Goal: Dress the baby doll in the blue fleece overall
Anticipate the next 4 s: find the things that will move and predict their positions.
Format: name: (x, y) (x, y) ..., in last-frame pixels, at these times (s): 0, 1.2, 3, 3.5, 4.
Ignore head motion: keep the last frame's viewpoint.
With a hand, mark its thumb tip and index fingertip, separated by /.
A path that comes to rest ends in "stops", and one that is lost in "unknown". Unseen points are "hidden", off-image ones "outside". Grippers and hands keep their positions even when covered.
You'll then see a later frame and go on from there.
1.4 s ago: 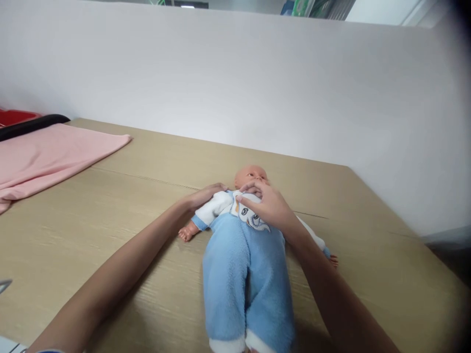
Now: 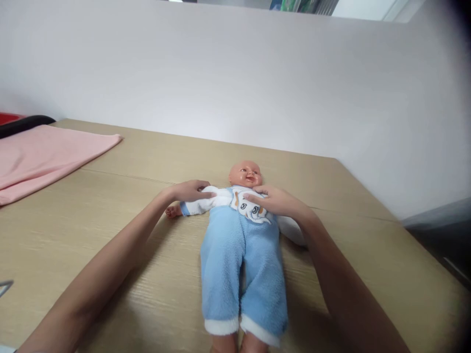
left hand: (216, 197)/(211, 197) (278, 218)/(276, 212) (261, 196)/(261, 193) (254, 197)/(260, 195) (253, 196)/(260, 195)

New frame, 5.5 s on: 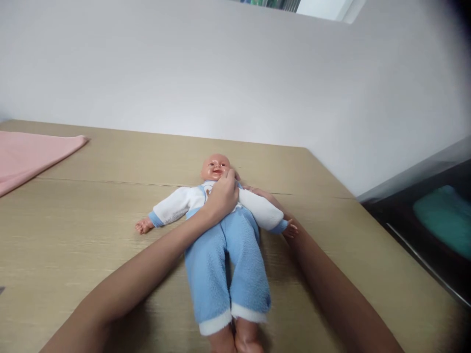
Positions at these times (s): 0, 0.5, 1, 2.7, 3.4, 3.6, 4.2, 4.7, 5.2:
baby doll in blue fleece overall: (223, 225) (223, 223) (221, 228) (221, 231) (221, 229) (221, 229) (222, 230) (220, 229) (210, 229)
left hand: (232, 183)/(239, 180) (235, 184)/(239, 178) (225, 209)/(227, 205) (251, 220)/(246, 211) (252, 211)/(249, 205) (248, 206)/(247, 202) (255, 212)/(254, 185) (232, 173)/(227, 175) (194, 161)/(194, 164)

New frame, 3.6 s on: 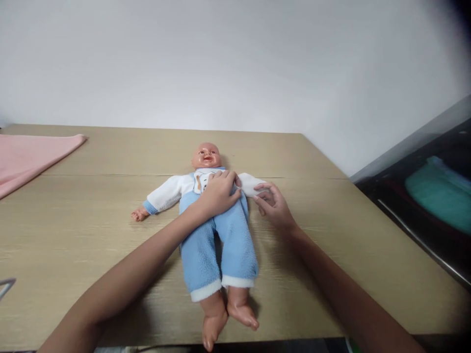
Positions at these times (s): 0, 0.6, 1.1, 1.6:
baby doll in blue fleece overall: (214, 211) (215, 211) (212, 209) (202, 209)
left hand: (239, 189)/(239, 185) (245, 193)/(243, 168) (219, 155)/(216, 159) (183, 146)/(185, 151)
right hand: (254, 195)/(256, 189) (254, 189)/(263, 176) (235, 194)/(231, 190) (222, 182)/(215, 190)

